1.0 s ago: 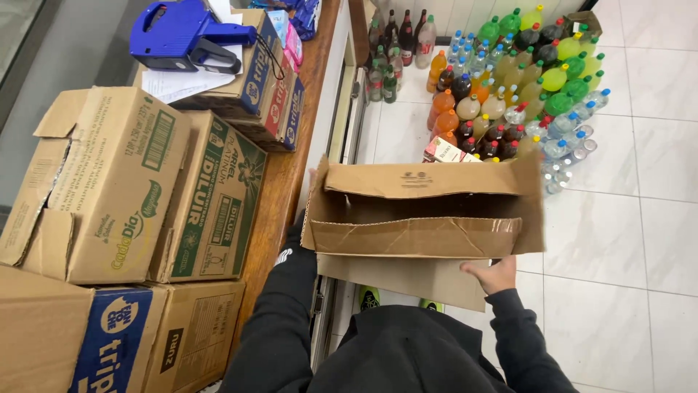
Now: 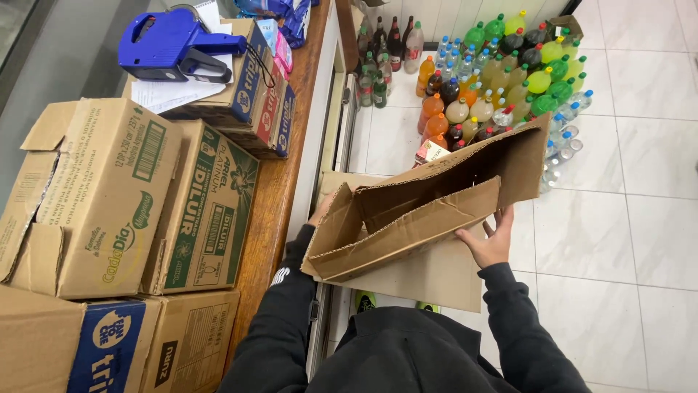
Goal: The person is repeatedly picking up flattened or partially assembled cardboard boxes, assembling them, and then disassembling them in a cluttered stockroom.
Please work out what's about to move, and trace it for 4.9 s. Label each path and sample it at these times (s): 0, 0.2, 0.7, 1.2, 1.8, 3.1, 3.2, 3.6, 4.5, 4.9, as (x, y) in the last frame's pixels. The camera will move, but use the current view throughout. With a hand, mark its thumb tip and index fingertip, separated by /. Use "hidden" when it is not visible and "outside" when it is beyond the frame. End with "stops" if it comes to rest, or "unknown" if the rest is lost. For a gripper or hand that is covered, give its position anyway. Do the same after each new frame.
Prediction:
Billiken cardboard box: (420, 207) (427, 201) (416, 188) (398, 183) (452, 193) outside outside outside outside outside
left hand: (338, 210)/(344, 198) (323, 250)/(319, 223) (357, 240)/(323, 233) (318, 186)/(297, 172) (353, 220)/(318, 198) outside outside outside outside outside
right hand: (454, 232)/(512, 198) (459, 227)/(517, 195) (454, 217)/(499, 178) (498, 184)/(533, 157) (552, 189)/(562, 171) outside outside outside outside outside

